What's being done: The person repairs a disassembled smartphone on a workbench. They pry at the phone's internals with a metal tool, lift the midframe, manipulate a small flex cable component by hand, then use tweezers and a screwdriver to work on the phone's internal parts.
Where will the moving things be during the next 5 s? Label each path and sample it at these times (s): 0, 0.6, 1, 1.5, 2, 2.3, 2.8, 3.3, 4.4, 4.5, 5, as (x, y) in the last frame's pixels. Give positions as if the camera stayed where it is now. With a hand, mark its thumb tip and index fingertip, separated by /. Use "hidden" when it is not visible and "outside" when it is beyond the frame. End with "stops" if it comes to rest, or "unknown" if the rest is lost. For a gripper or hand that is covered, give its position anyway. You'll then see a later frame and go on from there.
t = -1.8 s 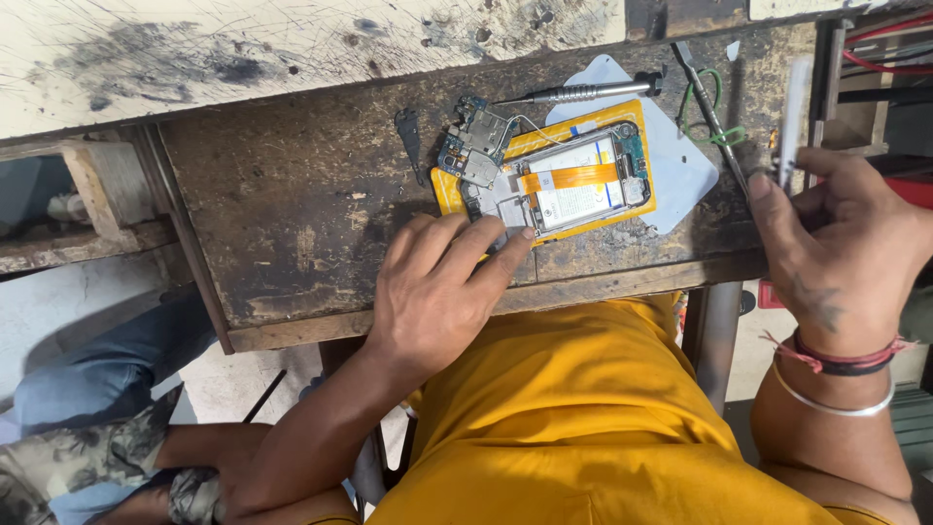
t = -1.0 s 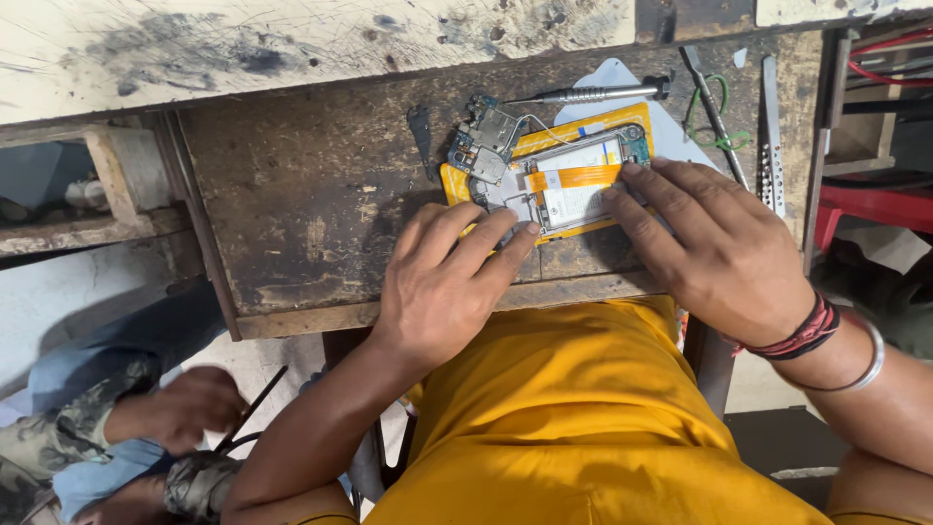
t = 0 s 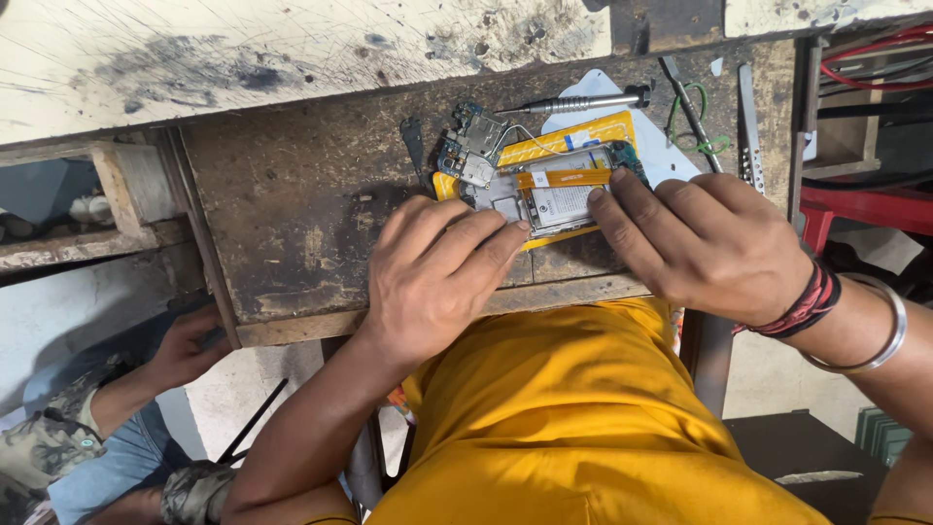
left hand: (514, 251)/(520, 228) (523, 215)/(512, 191) (527, 193)/(527, 174) stops
right hand: (639, 221)/(601, 185) (625, 194)/(599, 169) (618, 188)/(601, 156) (567, 189)/(570, 169) (558, 181)/(573, 165) (557, 182)/(569, 167) (560, 181)/(569, 165) (569, 193)/(565, 175) stops

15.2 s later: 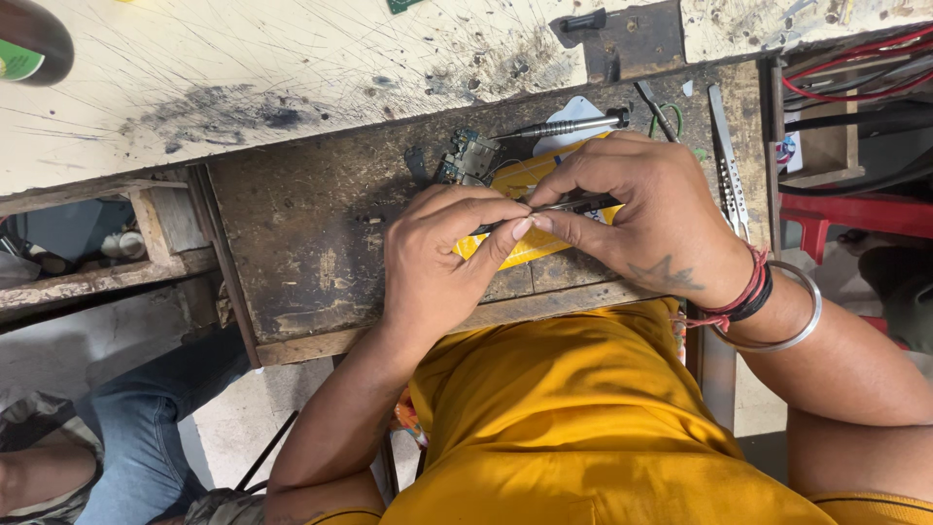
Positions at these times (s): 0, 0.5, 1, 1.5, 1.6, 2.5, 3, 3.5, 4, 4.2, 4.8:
opened smartphone midframe with battery: (532, 213) (534, 208) (540, 206) (538, 204) (539, 202) (545, 198) (545, 198) (554, 202) (561, 187) (568, 168) (602, 104)
left hand: (525, 224)/(517, 207) (525, 231)/(519, 200) (529, 230)/(523, 198) (532, 228)/(524, 204) (534, 226)/(526, 202) (533, 222)/(534, 200) (534, 217)/(531, 203) (543, 239)/(541, 222) (540, 218)/(545, 202) (552, 202)/(550, 187) (585, 140)/(579, 121)
right hand: (541, 224)/(540, 198) (551, 238)/(563, 164) (638, 191)/(647, 180) (571, 226)/(554, 204) (569, 224)/(553, 200) (572, 216)/(555, 195) (571, 217)/(562, 201) (588, 199)/(590, 186) (585, 161)/(583, 141) (594, 145)/(586, 130) (631, 85)/(611, 75)

